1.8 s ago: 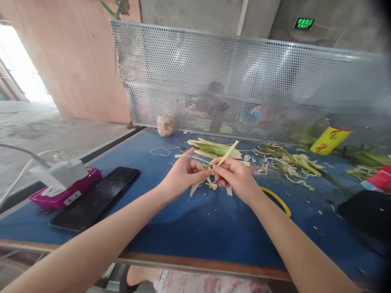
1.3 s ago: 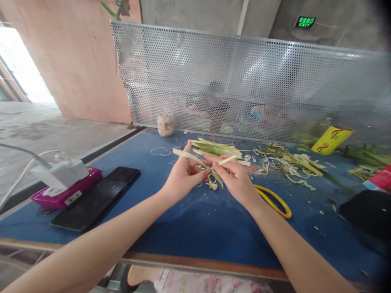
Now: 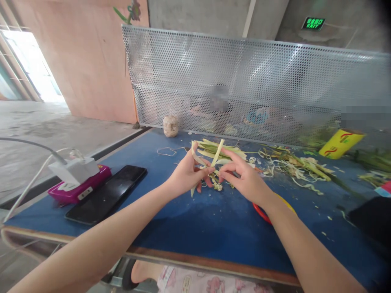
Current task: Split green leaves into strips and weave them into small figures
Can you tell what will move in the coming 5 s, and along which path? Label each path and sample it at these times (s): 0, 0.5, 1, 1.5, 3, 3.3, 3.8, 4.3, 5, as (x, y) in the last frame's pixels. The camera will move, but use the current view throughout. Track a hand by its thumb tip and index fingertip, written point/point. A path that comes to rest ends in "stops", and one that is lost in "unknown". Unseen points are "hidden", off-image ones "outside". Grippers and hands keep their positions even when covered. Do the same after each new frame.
pale green woven leaf strips: (212, 167) (212, 165) (212, 163) (211, 167) (217, 169) (219, 170) (216, 166) (215, 165) (212, 166)
left hand: (218, 169)/(195, 140) (211, 159)/(189, 142) (212, 163)/(194, 142) (215, 166)/(202, 146) (218, 178)/(200, 147) (221, 178)/(203, 151) (213, 163)/(206, 153) (214, 166)/(197, 151) (214, 166)/(194, 145)
right hand: (222, 172)/(219, 147) (224, 169)/(220, 149) (217, 174)/(212, 157) (214, 176)/(210, 177) (215, 173)/(212, 166) (216, 173)/(217, 170) (220, 170)/(216, 170) (216, 178)/(209, 175) (219, 170)/(216, 170)

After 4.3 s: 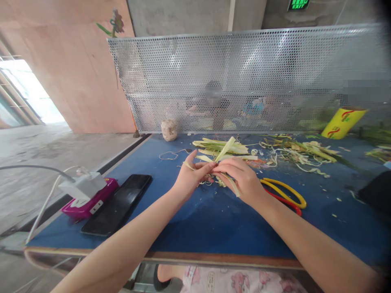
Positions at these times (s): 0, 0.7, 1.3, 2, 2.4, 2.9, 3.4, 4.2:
left hand: (215, 163)/(197, 151) (215, 164)/(193, 145) (219, 168)/(197, 143) (216, 167)/(209, 157) (218, 170)/(205, 153) (219, 174)/(208, 155) (219, 173)/(203, 154) (220, 172)/(198, 149)
right hand: (218, 175)/(211, 173) (220, 167)/(217, 167) (218, 166)/(219, 166) (222, 169)/(216, 161) (221, 171)/(219, 169) (222, 175)/(225, 178) (221, 173)/(222, 178) (220, 167)/(225, 162)

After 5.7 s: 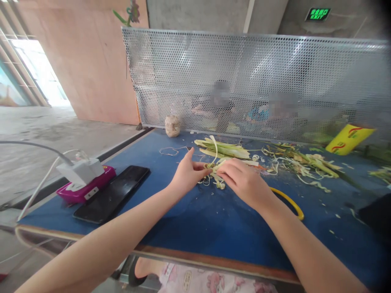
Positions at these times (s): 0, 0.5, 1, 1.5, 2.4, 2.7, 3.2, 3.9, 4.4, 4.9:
left hand: (213, 171)/(193, 149) (217, 177)/(206, 146) (221, 173)/(205, 148) (218, 175)/(201, 149) (220, 175)/(198, 148) (220, 179)/(202, 147) (219, 179)/(205, 145) (219, 171)/(202, 147) (221, 168)/(207, 145) (216, 166)/(199, 144)
right hand: (221, 174)/(218, 177) (222, 167)/(222, 169) (224, 166)/(222, 157) (220, 176)/(211, 174) (222, 171)/(219, 174) (221, 173)/(218, 174) (222, 176)/(211, 171) (223, 163)/(222, 167) (221, 166)/(215, 167) (216, 171)/(212, 167)

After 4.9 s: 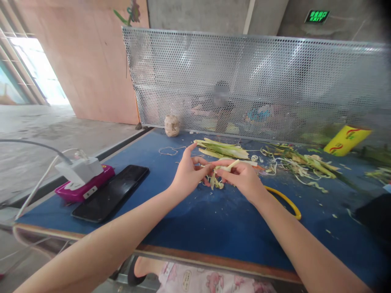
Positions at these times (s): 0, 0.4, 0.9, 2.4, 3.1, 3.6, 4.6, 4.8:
pale green woven leaf strips: (217, 169) (220, 164) (219, 165) (218, 167) (220, 169) (225, 162) (218, 167) (214, 167)
left hand: (215, 166)/(198, 144) (204, 152)/(189, 137) (206, 152)/(193, 141) (223, 172)/(213, 153) (221, 175)/(189, 144) (223, 177)/(192, 143) (222, 172)/(200, 143) (221, 173)/(199, 143)
right hand: (215, 171)/(211, 167) (222, 164)/(220, 159) (218, 169)/(218, 167) (219, 164)/(213, 163) (214, 171)/(213, 175) (224, 158)/(224, 168) (217, 170)/(218, 162) (216, 174)/(220, 160)

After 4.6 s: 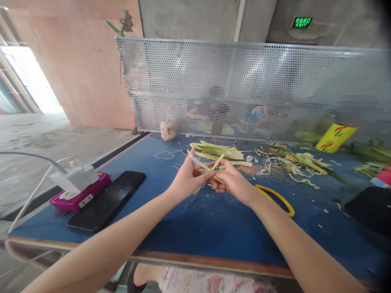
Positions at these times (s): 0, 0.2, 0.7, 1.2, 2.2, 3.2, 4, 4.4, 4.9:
pale green woven leaf strips: (213, 169) (209, 170) (208, 168) (213, 169) (209, 171) (220, 163) (211, 171) stops
left hand: (216, 174)/(195, 147) (215, 175)/(194, 147) (213, 172)/(199, 148) (215, 173)/(198, 149) (207, 164)/(190, 136) (215, 174)/(202, 151) (216, 174)/(200, 146) (216, 177)/(199, 147) (212, 167)/(192, 142)
right hand: (212, 173)/(213, 165) (211, 177)/(214, 162) (217, 175)/(212, 166) (215, 168)/(213, 171) (207, 172)/(208, 180) (223, 157)/(218, 166) (214, 166)/(217, 171) (215, 168)/(221, 175) (207, 172)/(209, 179)

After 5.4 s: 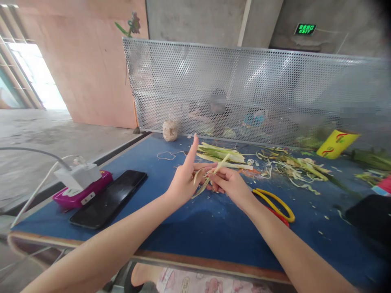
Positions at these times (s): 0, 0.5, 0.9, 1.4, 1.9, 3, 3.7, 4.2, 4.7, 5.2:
pale green woven leaf strips: (211, 174) (217, 168) (218, 166) (216, 175) (215, 175) (211, 175) (210, 174) (209, 172) (210, 169) (207, 169)
left hand: (210, 170)/(191, 137) (216, 181)/(190, 152) (216, 177)/(195, 144) (216, 179)/(188, 137) (216, 182)/(202, 141) (214, 176)/(195, 149) (216, 176)/(197, 148) (211, 171)/(192, 150) (211, 173)/(192, 141) (209, 171)/(189, 144)
right hand: (209, 174)/(209, 178) (213, 170)/(213, 170) (217, 170)/(214, 160) (213, 183)/(215, 155) (212, 192)/(209, 161) (216, 183)/(217, 153) (218, 181)/(212, 168) (213, 178)/(209, 178) (213, 169)/(217, 171) (212, 171)/(219, 161)

